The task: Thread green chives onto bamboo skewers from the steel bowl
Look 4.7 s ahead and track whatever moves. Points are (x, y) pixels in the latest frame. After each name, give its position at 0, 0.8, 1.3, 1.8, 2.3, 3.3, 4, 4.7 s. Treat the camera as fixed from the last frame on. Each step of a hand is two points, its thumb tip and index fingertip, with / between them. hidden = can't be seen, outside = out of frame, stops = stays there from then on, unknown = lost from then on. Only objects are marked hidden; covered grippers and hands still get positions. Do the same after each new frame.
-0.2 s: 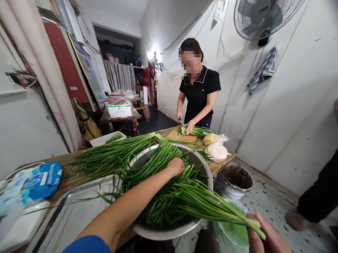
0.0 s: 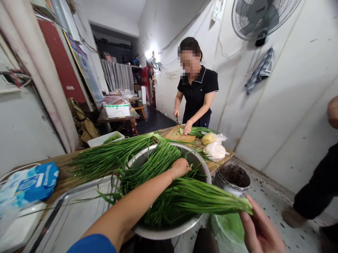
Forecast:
bunch of green chives on a bamboo skewer: (203, 198) (174, 181) (179, 194) (201, 203) hidden (150, 180) (148, 185) (150, 185)
left hand: (191, 169)/(189, 170) (201, 161)/(205, 155) (200, 177)/(204, 174) (194, 167)/(196, 167) (189, 162)/(190, 162) (140, 145)/(142, 139) (134, 154)/(143, 150) (139, 153)/(148, 149)
right hand: (242, 216)/(246, 203) (215, 166)/(211, 152) (216, 182)/(208, 175) (245, 209)/(236, 203) unknown

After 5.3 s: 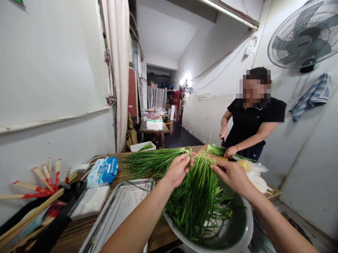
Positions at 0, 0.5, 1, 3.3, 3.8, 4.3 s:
bunch of green chives on a bamboo skewer: (199, 188) (198, 188) (196, 187) hidden hidden (181, 102)
left hand: (193, 157)/(196, 155) (194, 159)/(197, 159) (191, 159)/(194, 162) unknown

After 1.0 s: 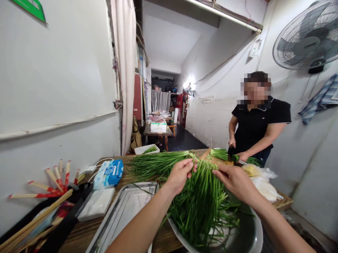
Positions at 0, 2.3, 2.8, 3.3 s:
bunch of green chives on a bamboo skewer: (201, 193) hidden hidden (186, 107)

